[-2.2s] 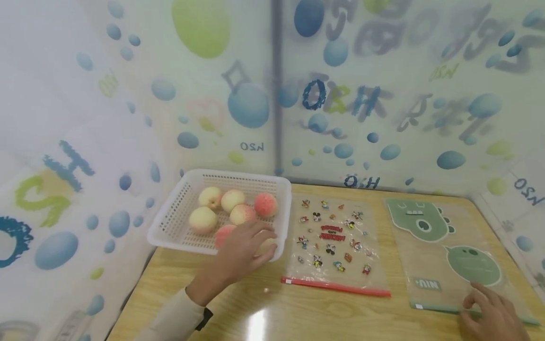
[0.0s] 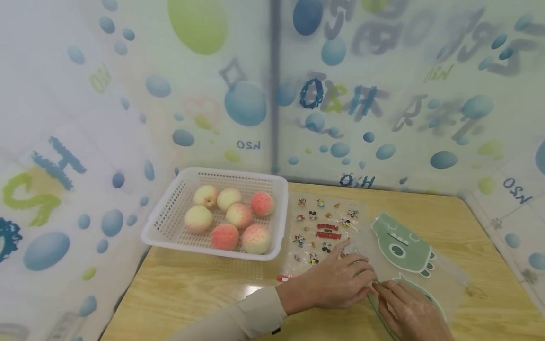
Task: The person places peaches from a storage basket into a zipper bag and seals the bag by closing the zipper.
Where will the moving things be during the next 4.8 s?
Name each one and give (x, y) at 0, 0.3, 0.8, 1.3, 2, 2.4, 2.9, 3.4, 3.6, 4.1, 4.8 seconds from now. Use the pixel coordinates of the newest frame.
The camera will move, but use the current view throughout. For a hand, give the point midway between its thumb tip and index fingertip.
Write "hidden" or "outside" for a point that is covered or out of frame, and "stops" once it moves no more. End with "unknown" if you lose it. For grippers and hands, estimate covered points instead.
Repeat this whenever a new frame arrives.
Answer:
clear zipper bag with green dinosaur print: (410, 269) (410, 271) (406, 268) (393, 259) (390, 248) (394, 245) (388, 249) (381, 248) (382, 249) (401, 263) (401, 265)
left hand: (368, 285) (368, 285) (359, 273) (350, 261) (346, 244) (348, 243) (331, 243) (328, 242) (329, 243) (340, 252) (314, 244)
right hand: (370, 292) (371, 294) (375, 288) (386, 288) (396, 290) (410, 282) (394, 283) (376, 278) (372, 278) (363, 284) (366, 287)

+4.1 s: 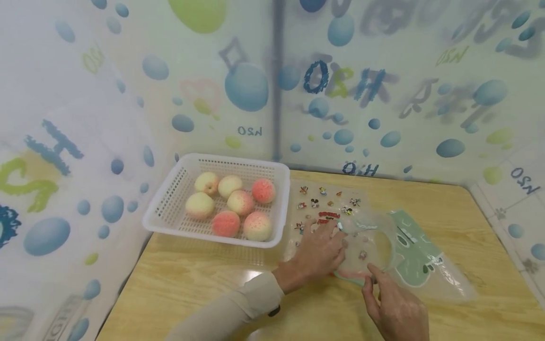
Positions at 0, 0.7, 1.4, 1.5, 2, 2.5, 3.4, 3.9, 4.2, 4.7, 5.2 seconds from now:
clear zipper bag with green dinosaur print: (404, 254) (405, 256) (414, 249) (418, 248) (428, 245) stops
pale yellow peach with pink speckles: (257, 226) (257, 226) (257, 226) (257, 226) (262, 224) (261, 224) (272, 206) (301, 215) (314, 219) (332, 227) (344, 234)
left hand: (341, 242) (316, 234) (255, 216) (252, 222) (256, 220) (261, 219) (268, 208) (297, 218) (310, 222) (327, 230) (336, 235)
right hand: (365, 274) (368, 277) (391, 270) (397, 268) (407, 263) (401, 262) (395, 264) stops

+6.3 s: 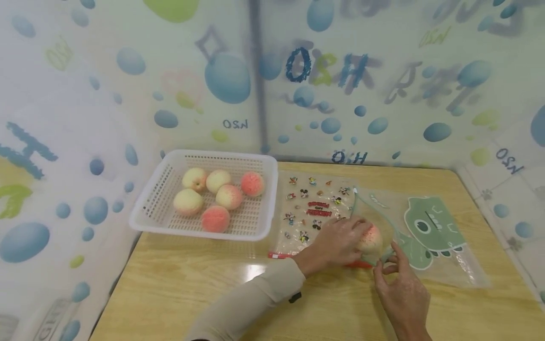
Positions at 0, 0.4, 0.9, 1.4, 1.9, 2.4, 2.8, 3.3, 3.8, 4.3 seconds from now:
pale yellow peach with pink speckles: (368, 239) (382, 241) (394, 248) stops
left hand: (363, 237) (364, 237) (342, 232) (302, 212) (276, 204) (236, 198) (227, 203) (214, 215) (213, 217) (216, 214)
right hand: (382, 254) (385, 253) (389, 247) (393, 246) (397, 246) (393, 247) (392, 247) (389, 247) stops

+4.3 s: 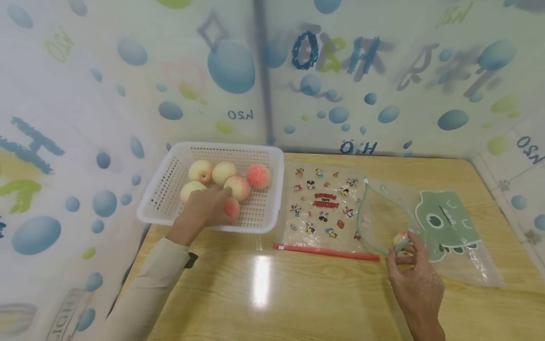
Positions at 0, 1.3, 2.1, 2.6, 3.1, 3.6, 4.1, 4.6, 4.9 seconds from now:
red and yellow peach: (228, 208) (250, 202) (261, 194) (270, 193) (289, 197) (305, 203) (321, 214) (346, 223) (357, 223)
left hand: (222, 207) (249, 201) (260, 196) (267, 195) (286, 201) (302, 208) (318, 219) (340, 227) (354, 227)

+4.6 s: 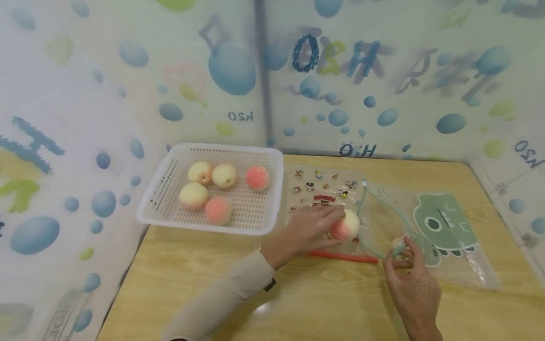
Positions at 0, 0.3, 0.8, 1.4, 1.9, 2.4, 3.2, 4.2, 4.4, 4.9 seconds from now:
red and yellow peach: (345, 224) (357, 224) (365, 230) (385, 220) stops
left hand: (339, 229) (353, 229) (361, 233) (356, 240) (336, 241) (313, 233) (282, 215) (240, 197) (233, 198) (221, 204)

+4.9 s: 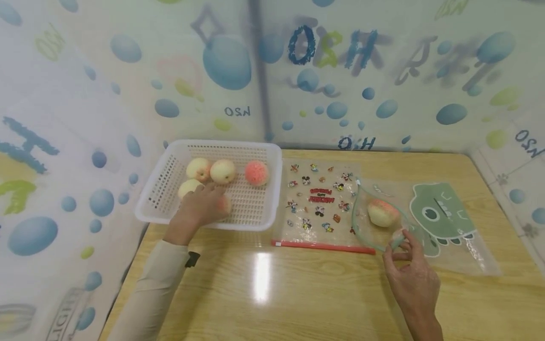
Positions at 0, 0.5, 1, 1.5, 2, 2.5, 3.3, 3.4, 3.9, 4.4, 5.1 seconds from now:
pink and yellow peach: (219, 206) (219, 206) (223, 205) (238, 197) (250, 196) (262, 188) (284, 191) (289, 193) (311, 203) (332, 216) (366, 224)
left hand: (220, 201) (217, 202) (222, 204) (238, 198) (249, 198) (259, 191) (280, 194) (284, 197) (306, 208) (329, 220) (364, 229)

